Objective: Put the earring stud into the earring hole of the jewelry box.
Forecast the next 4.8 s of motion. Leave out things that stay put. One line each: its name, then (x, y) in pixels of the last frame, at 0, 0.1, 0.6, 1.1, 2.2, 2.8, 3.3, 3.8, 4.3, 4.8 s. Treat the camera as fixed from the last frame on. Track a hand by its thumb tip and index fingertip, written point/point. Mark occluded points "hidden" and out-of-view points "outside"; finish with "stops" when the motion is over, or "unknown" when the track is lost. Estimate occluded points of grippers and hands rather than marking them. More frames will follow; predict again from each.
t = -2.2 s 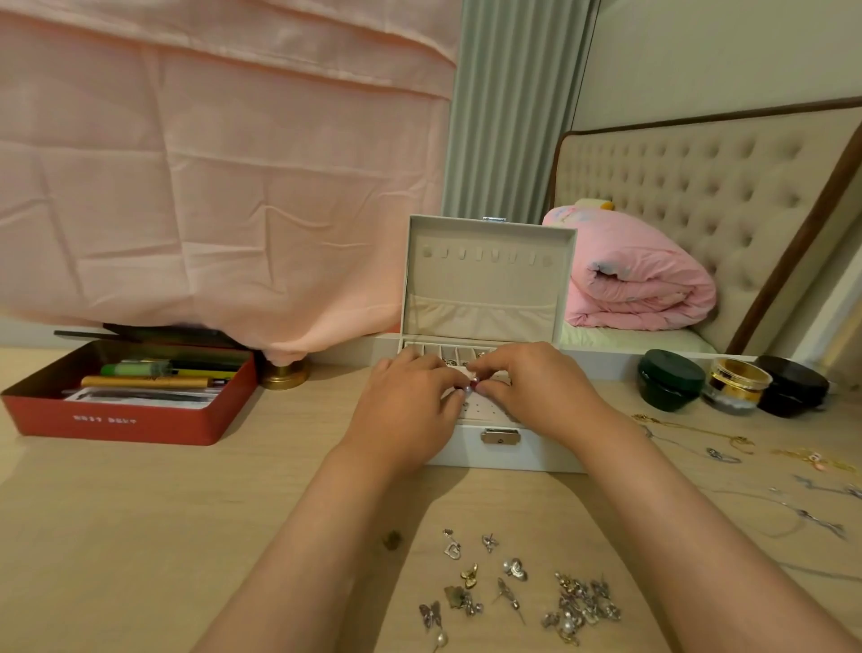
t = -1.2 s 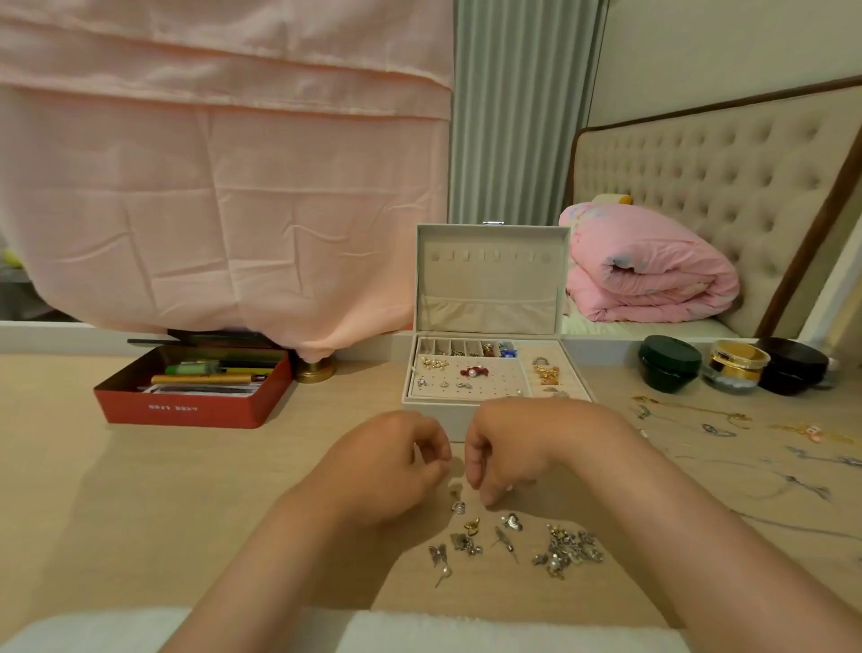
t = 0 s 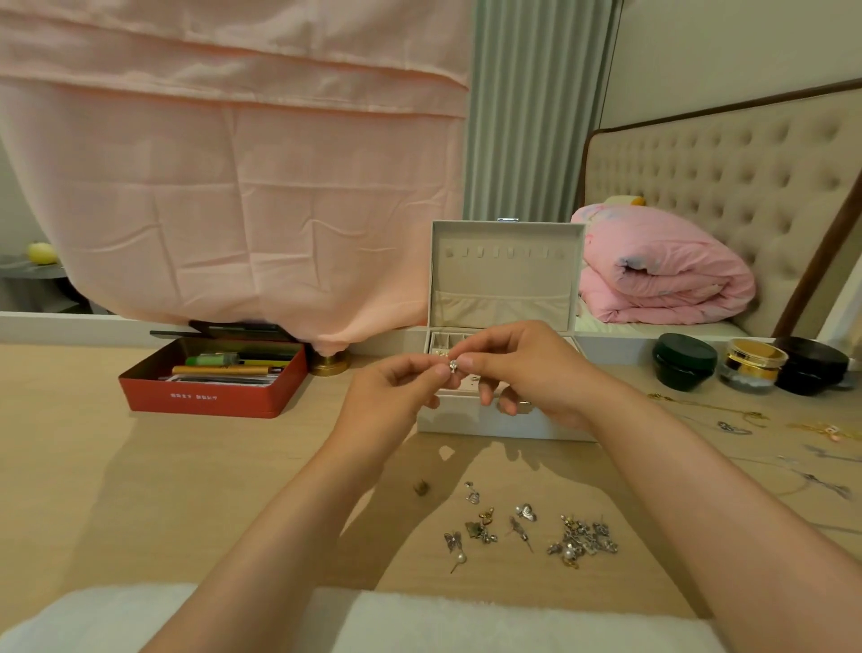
small silver stud earring: (454, 365) (461, 353) (484, 331) (488, 346) hidden hidden (531, 385) stops
open heart dangle earring: (473, 494) (473, 494) (473, 494) (473, 494) (473, 494) (473, 494) (462, 486) (437, 394) (480, 305) (468, 342)
left hand: (444, 368)/(453, 365) (452, 350)/(462, 344) (482, 328)/(488, 339) (486, 342)/(472, 327) (467, 369)/(475, 353) (446, 447)/(452, 446) (462, 479)/(457, 473) (431, 394)/(437, 392) (463, 307)/(473, 307) (457, 339)/(458, 347)
right hand: (459, 364)/(448, 361) (467, 354)/(459, 348) (488, 341)/(480, 331) (487, 349)/(484, 342) (498, 376)/(485, 373) (473, 484)/(462, 467) (466, 497)/(466, 489) (440, 392)/(442, 391) (482, 305)/(481, 301) (472, 336)/(465, 336)

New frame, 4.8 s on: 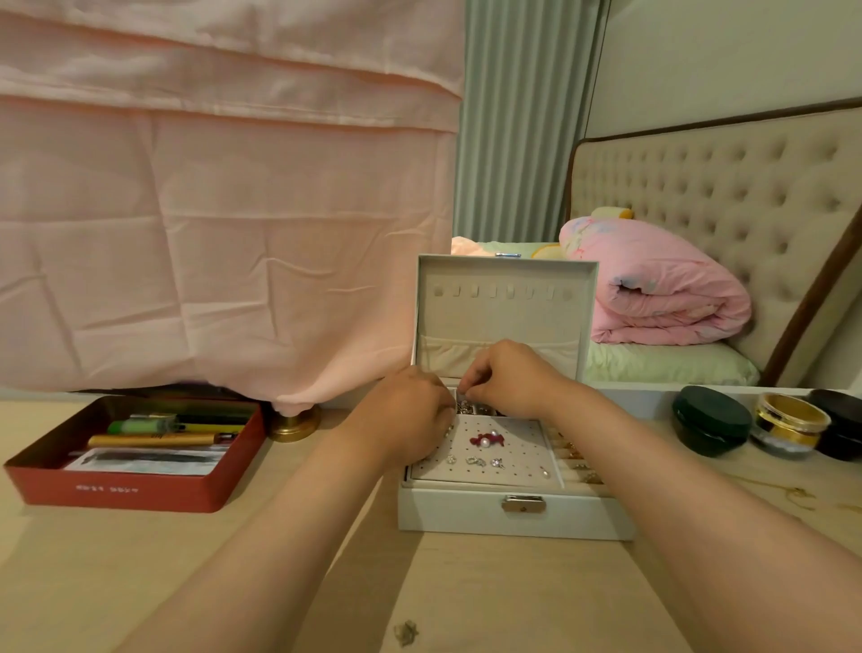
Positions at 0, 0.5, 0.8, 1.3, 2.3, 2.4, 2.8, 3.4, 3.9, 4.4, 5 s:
gold square stud earring: (405, 631) (405, 631) (405, 631) (405, 631) (405, 631) (405, 631) (440, 579) (499, 490) hidden hidden hidden
left hand: (449, 403)/(450, 408) (488, 466)/(486, 470) (531, 618)/(525, 611) outside/(541, 627) (396, 550)/(425, 553) (380, 552)/(408, 554) (422, 608)/(430, 602) (494, 483)/(501, 500) (484, 454)/(490, 440) (495, 462)/(500, 444) (496, 462)/(500, 440)
right hand: (467, 395)/(458, 396) (505, 471)/(496, 477) outside/(583, 644) (564, 623)/(551, 606) outside/(513, 646) outside/(513, 652) (500, 584)/(495, 590) (498, 505)/(490, 479) (519, 439)/(510, 422) (510, 454)/(496, 438) (516, 452)/(500, 450)

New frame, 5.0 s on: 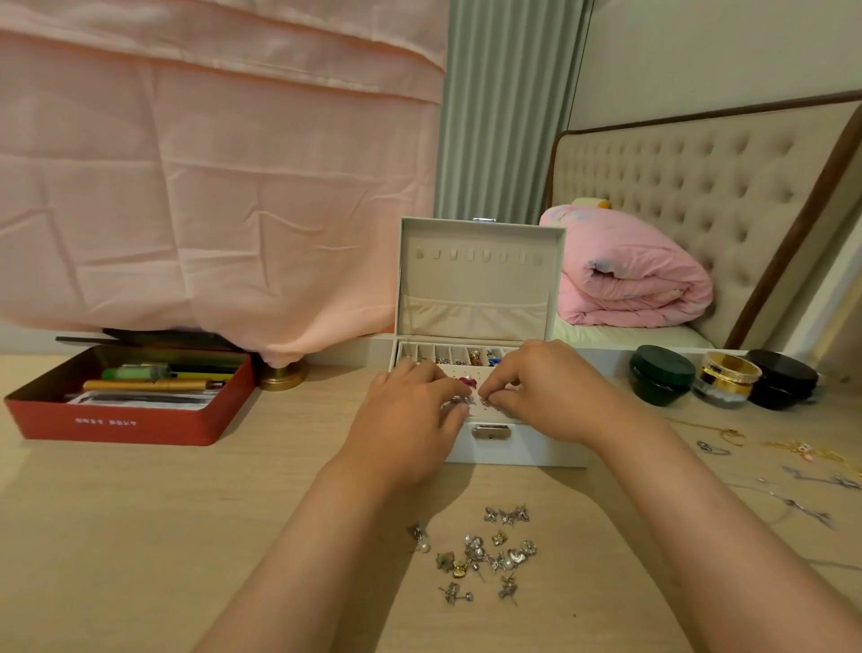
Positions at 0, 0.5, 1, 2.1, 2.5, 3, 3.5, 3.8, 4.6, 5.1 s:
silver crystal stud earring: (506, 517) (506, 517) (482, 482) (462, 385) (490, 325) hidden hidden hidden hidden hidden
silver flower stud earring: (521, 513) (521, 513) (521, 513) (521, 513) (521, 513) (521, 513) (521, 513) (521, 513) (497, 408) (482, 341)
left hand: (468, 395)/(473, 380) (485, 443)/(481, 442) (476, 482)/(484, 463) (459, 392)/(465, 393) (487, 321)/(489, 332) (474, 364)/(482, 356) (466, 377)/(474, 369) (471, 373)/(475, 365) (480, 407)/(484, 412) (479, 339)/(475, 339)
right hand: (487, 389)/(473, 389) (517, 501)/(506, 487) (490, 478)/(489, 487) (467, 392)/(459, 380) (496, 342)/(485, 322) (491, 360)/(479, 348) (482, 369)/(465, 366) (500, 355)/(479, 356) (509, 454)/(510, 467) (486, 340)/(484, 333)

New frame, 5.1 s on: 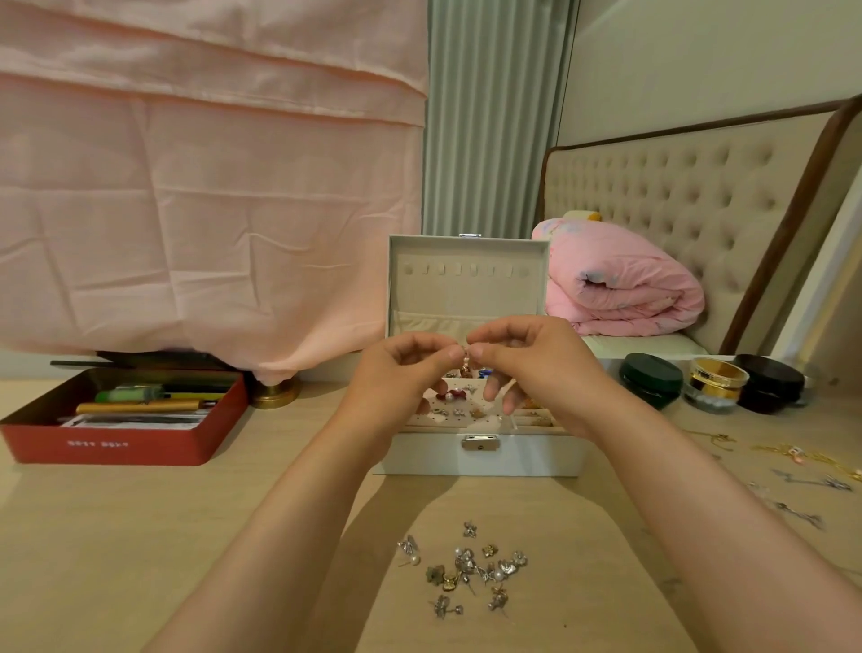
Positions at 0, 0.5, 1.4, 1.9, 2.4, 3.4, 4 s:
silver clover stud earring: (470, 529) (470, 529) (470, 529) (470, 529) (470, 529) (470, 529) (449, 429)
left hand: (463, 350)/(459, 350) (455, 349)/(463, 345) (454, 365)/(468, 358) (463, 389)/(477, 375) (463, 390)/(476, 376) (460, 387)/(459, 390) (444, 424)/(456, 420)
right hand: (470, 352)/(468, 344) (471, 359)/(462, 339) (490, 363)/(481, 357) (483, 376)/(468, 369) (482, 376)/(465, 371) (472, 447)/(465, 445) (460, 439)/(453, 439)

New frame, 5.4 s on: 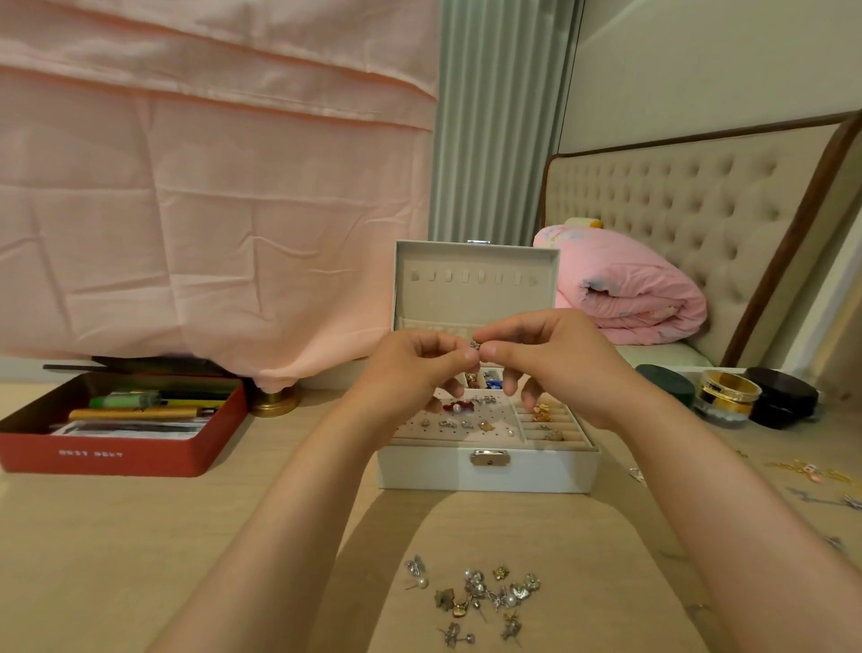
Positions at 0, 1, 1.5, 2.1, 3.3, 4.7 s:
silver butterfly stud earring: (416, 567) (416, 567) (416, 567) (409, 569) (368, 465) hidden
left hand: (477, 355)/(476, 361) (457, 401)/(472, 389) (458, 400)/(470, 391) (383, 540)/(393, 540) (358, 465)/(360, 448) (467, 401)/(477, 395)
right hand: (483, 351)/(475, 342) (491, 403)/(479, 401) (479, 393)/(470, 396) (414, 572)/(404, 562) (374, 472)/(368, 466) (479, 398)/(472, 392)

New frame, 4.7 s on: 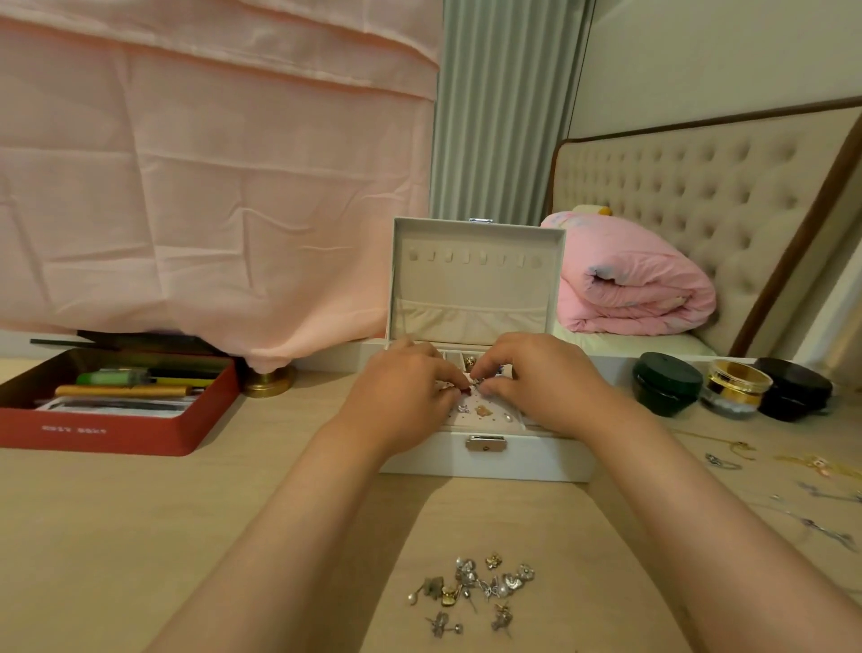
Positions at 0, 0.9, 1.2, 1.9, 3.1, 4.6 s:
silver pin stud earring: (466, 576) (466, 576) (466, 576) (466, 576) (466, 576) (405, 446)
left hand: (463, 385)/(474, 378) (458, 385)/(472, 379) (456, 383)/(469, 380) (455, 385)/(468, 382) (472, 365)/(485, 353) (404, 462)/(408, 443)
right hand: (476, 382)/(469, 375) (474, 382)/(465, 385) (479, 376)/(474, 382) (479, 367)/(479, 383) (489, 366)/(486, 374) (407, 438)/(405, 429)

